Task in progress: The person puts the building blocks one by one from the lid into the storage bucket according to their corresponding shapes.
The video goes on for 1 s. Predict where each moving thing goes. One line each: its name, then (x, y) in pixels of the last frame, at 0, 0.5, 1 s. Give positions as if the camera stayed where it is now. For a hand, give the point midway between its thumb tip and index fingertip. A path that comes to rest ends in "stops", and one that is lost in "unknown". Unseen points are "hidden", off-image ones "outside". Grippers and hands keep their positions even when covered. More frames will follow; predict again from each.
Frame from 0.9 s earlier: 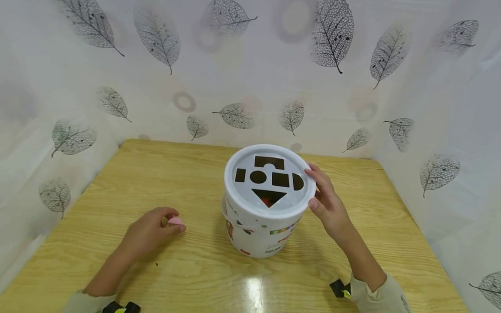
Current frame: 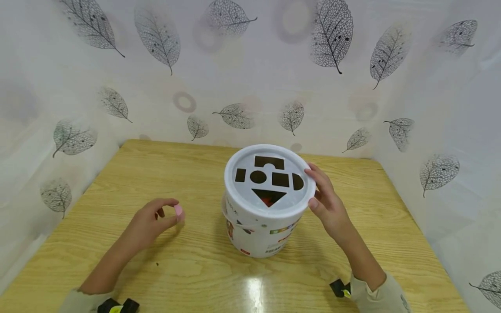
small pink block: (179, 211) (187, 188) (228, 171)
left hand: (180, 209) (190, 188) (230, 172)

